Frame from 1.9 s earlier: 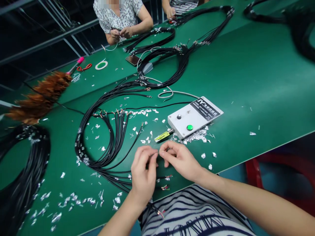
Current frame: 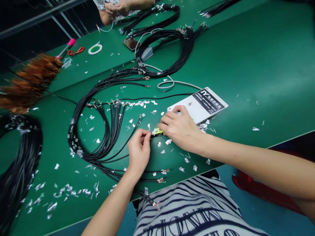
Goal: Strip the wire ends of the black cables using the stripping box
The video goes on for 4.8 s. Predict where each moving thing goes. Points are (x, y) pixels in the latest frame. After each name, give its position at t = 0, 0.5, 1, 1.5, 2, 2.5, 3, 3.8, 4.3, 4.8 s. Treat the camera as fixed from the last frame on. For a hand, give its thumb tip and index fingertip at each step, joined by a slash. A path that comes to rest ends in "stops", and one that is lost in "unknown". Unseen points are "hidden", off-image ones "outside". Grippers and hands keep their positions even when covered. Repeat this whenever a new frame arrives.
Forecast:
black cable: (143, 140) (143, 138) (113, 120) hidden hidden hidden hidden hidden hidden hidden
black cable: (155, 171) (155, 171) (155, 171) (149, 162) (146, 154) (146, 154) (142, 156) (137, 158) (142, 151) (146, 153)
left hand: (150, 133)/(151, 135) (149, 133)/(150, 136) (122, 119)/(119, 115) (147, 148)/(149, 144) (152, 153)/(156, 154) (152, 151)/(154, 155) (152, 152)/(152, 157) (148, 151)/(145, 155) (152, 147)/(153, 146) (150, 148)/(153, 152)
right hand: (164, 125)/(164, 129) (200, 130)/(196, 134) (175, 168)/(172, 162) (159, 156)/(160, 158) (162, 148)/(156, 140) (160, 149)/(160, 143) (149, 148)/(149, 148) (149, 146)/(147, 147) (148, 147)/(154, 153) (157, 148)/(157, 144)

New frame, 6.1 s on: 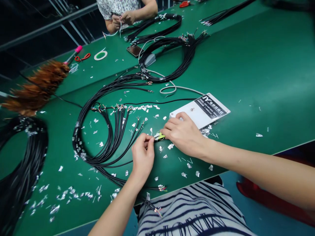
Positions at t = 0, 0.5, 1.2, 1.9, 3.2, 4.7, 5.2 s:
black cable: (147, 143) (146, 142) (138, 144) hidden hidden hidden hidden
black cable: (152, 188) (152, 188) (152, 188) (152, 166) (147, 156) (149, 159) (142, 146)
left hand: (155, 138)/(154, 142) (153, 138)/(153, 142) (146, 139)/(144, 143) (150, 153)/(151, 149) (155, 151)/(156, 155) (156, 154)/(159, 158) (149, 142)/(150, 144)
right hand: (167, 129)/(167, 135) (168, 132)/(167, 133) (199, 137)/(195, 139) (158, 159)/(159, 164) (162, 154)/(157, 146) (158, 155)/(164, 157) (166, 131)/(165, 133)

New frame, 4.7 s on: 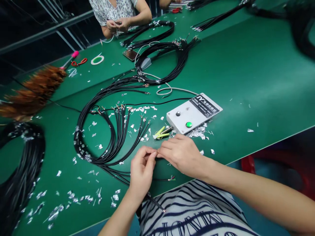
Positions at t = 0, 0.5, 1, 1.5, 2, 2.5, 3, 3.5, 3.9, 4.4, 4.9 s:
black cable: (149, 157) (143, 145) (145, 141) (145, 141) (137, 143) (125, 126) hidden hidden hidden hidden hidden
black cable: (160, 180) (160, 180) (160, 180) (160, 180) (160, 180) (158, 179) (153, 159) (147, 159) (149, 156) (150, 154) (143, 148)
left hand: (155, 153)/(158, 156) (148, 141)/(149, 143) (152, 137)/(152, 140) (152, 137)/(152, 140) (143, 138)/(143, 139) (130, 129)/(128, 123) (155, 157)/(158, 163) (153, 155)/(155, 162) (159, 154)/(161, 154) (154, 152)/(156, 155) (151, 146)/(152, 148)
right hand: (158, 153)/(163, 155) (164, 130)/(163, 132) (164, 128)/(165, 133) (190, 126)/(185, 127) (192, 140)/(189, 142) (167, 172)/(169, 178) (163, 152)/(160, 152) (153, 156)/(156, 157) (156, 156)/(160, 158) (163, 151)/(161, 152) (163, 136)/(163, 134)

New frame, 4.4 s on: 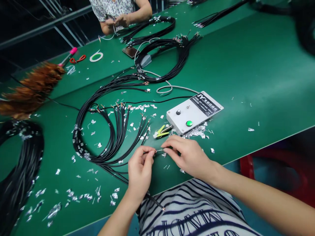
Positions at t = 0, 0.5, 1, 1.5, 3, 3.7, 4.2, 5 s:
black cable: (149, 153) (143, 147) (144, 140) (144, 141) (136, 149) (145, 141) stops
black cable: hidden hidden hidden hidden (148, 197) (150, 161) (152, 155) (144, 158)
left hand: (153, 151)/(155, 154) (150, 145)/(151, 147) (153, 136)/(151, 139) (151, 136)/(150, 139) (127, 146)/(126, 146) (148, 163)/(150, 165) (156, 154)/(158, 157) (154, 154)/(150, 159)
right hand: (163, 150)/(160, 151) (163, 134)/(162, 133) (164, 126)/(166, 133) (177, 126)/(172, 125) (176, 163)/(169, 168) (159, 163)/(157, 161) (159, 155)/(160, 151) (147, 149)/(149, 152)

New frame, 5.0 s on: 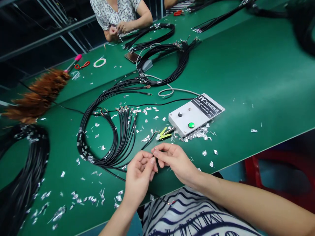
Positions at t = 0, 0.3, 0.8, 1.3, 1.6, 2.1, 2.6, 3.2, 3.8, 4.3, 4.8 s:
black cable: (148, 160) (148, 159) (151, 157) (151, 157) (145, 150) (143, 147) (150, 144) (150, 143) (142, 147) (149, 156) (143, 145)
left hand: (158, 155)/(153, 161) (159, 155)/(156, 152) (156, 153)/(157, 156) (157, 153)/(159, 158) (151, 146)/(152, 150) (150, 142)/(150, 146) (154, 140)/(155, 144) (154, 139)/(154, 143) (148, 143)/(149, 147) (155, 152)/(155, 157) (148, 139)/(148, 142)
right hand: (151, 151)/(153, 154) (153, 155)/(157, 157) (160, 152)/(160, 157) (159, 152)/(165, 157) (167, 139)/(167, 141) (167, 128)/(167, 134) (168, 128)/(168, 133) (181, 128)/(178, 127) (198, 133)/(196, 139) (161, 146)/(164, 149) (169, 130)/(165, 132)

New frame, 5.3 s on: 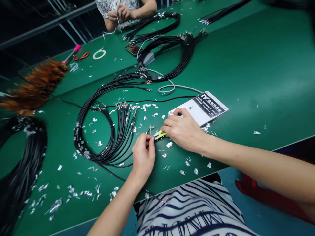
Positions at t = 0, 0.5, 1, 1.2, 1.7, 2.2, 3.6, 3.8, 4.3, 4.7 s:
black cable: (147, 141) (147, 141) (141, 145) (140, 146) (100, 123) hidden hidden hidden hidden hidden
black cable: (154, 195) (154, 195) (154, 195) (154, 195) (154, 195) (153, 182) (146, 161) (150, 161) (146, 158) (148, 156)
left hand: (152, 138)/(153, 142) (152, 137)/(153, 141) (148, 140)/(148, 143) (145, 142)/(142, 137) (106, 123)/(106, 125) (131, 142)/(133, 146) (156, 157)/(155, 163) (162, 159)/(162, 149) (151, 153)/(152, 155) (153, 152)/(154, 155)
right hand: (169, 126)/(167, 131) (176, 129)/(173, 127) (198, 132)/(196, 138) (197, 139)/(193, 142) (172, 178)/(166, 179) (161, 179)/(163, 182) (151, 155)/(156, 157) (153, 156)/(156, 159) (153, 155)/(157, 159) (157, 156)/(158, 148)

